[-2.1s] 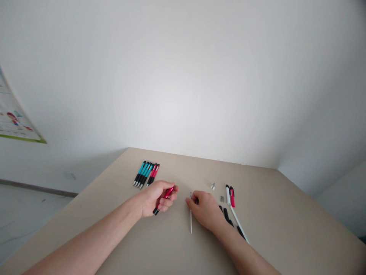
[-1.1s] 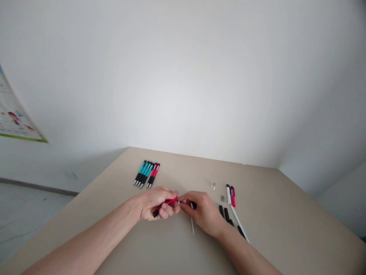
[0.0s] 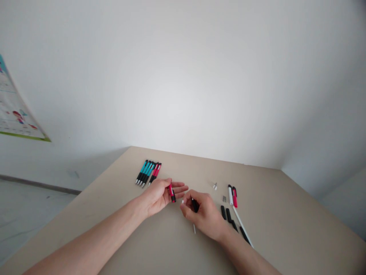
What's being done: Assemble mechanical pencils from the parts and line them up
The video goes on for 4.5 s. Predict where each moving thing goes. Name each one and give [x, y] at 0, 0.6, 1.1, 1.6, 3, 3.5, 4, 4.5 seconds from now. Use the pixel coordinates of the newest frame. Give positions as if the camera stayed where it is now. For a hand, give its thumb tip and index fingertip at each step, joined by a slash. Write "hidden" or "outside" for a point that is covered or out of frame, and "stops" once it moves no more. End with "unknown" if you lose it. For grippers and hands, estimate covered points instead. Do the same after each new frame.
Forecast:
red pencil barrel: [172, 192] [175, 193] [173, 186] [180, 196] [171, 188] [181, 188] [182, 192] [172, 191]
black grip section with silver tip: [194, 205] [195, 201] [198, 194] [200, 195] [203, 194] [204, 194] [202, 196] [199, 199]
left hand: [173, 180]/[181, 183] [173, 181]/[181, 183] [178, 174]/[181, 181] [183, 196]/[189, 199] [174, 180]/[175, 179] [186, 190]/[187, 196] [186, 192]/[189, 199] [178, 180]/[178, 192]
right hand: [185, 207]/[185, 208] [182, 200]/[185, 205] [190, 190]/[188, 196] [189, 190]/[190, 198] [191, 190]/[189, 191] [193, 189]/[189, 189] [190, 192]/[187, 190] [192, 197]/[196, 202]

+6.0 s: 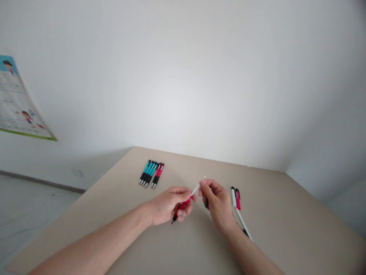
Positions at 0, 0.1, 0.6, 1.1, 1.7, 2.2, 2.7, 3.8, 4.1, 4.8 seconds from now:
red pencil barrel: [182, 208] [181, 205] [179, 205] [179, 206] [179, 209] [179, 208] [177, 208] [174, 210] [175, 207] [176, 207]
black grip section with silver tip: [206, 203] [203, 206] [203, 201] [203, 202] [209, 192] [205, 192] [195, 196] [194, 195] [193, 194] [191, 196]
thin white refill tube: [196, 189] [193, 186] [194, 190] [193, 192] [194, 199] [193, 199] hidden hidden hidden hidden
left hand: [194, 194]/[195, 202] [193, 190]/[194, 199] [193, 195]/[194, 203] [193, 195]/[195, 203] [192, 202]/[188, 211] [192, 202]/[187, 211] [194, 196]/[190, 206] [194, 200]/[190, 204] [193, 197]/[186, 204] [193, 195]/[189, 206]
right hand: [201, 182]/[200, 192] [196, 185]/[195, 194] [199, 183]/[196, 186] [196, 185]/[197, 195] [212, 176]/[206, 181] [207, 179]/[201, 182] [195, 189]/[196, 183] [193, 190]/[199, 199] [194, 192]/[193, 193] [192, 193]/[192, 195]

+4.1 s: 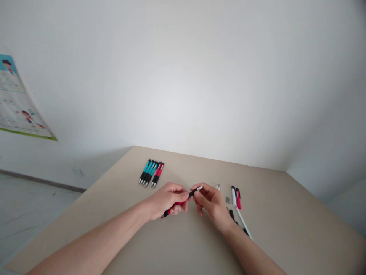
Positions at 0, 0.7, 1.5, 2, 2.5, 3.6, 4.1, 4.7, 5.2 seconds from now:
red pencil barrel: [175, 205] [176, 206] [175, 207] [177, 207] [175, 208] [178, 197] [182, 200] [182, 192] [189, 193]
black grip section with silver tip: [193, 192] [191, 195] [189, 199] [190, 201] [192, 200] [178, 176] [183, 178] [173, 178] [177, 180]
left hand: [193, 196]/[186, 203] [193, 194]/[189, 205] [194, 195]/[188, 207] [195, 197]/[186, 211] [194, 201]/[188, 209] [185, 180]/[182, 185] [189, 183]/[185, 189] [173, 166]/[175, 174] [175, 168]/[173, 179]
right hand: [194, 191]/[193, 192] [192, 191]/[192, 194] [191, 195]/[192, 202] [190, 197]/[196, 208] [193, 193]/[201, 211] [183, 227]/[177, 209] [181, 222]/[176, 223] [187, 205]/[183, 200] [193, 194]/[190, 205]

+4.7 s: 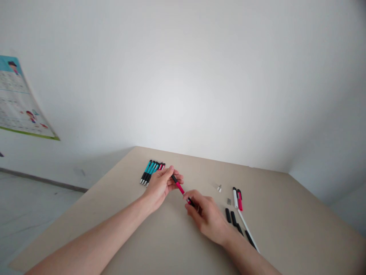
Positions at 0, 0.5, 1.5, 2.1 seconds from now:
red pencil barrel: [184, 192] [190, 193] [193, 187] [170, 174]
black grip section with silver tip: [174, 179] [179, 180] [183, 207] hidden
left hand: [175, 167]/[177, 174] [176, 169]/[174, 179] [191, 196]/[186, 205] [168, 178]/[164, 182]
right hand: [188, 206]/[184, 200] [194, 195]/[191, 206] [195, 187]/[197, 178] [195, 188]/[193, 184]

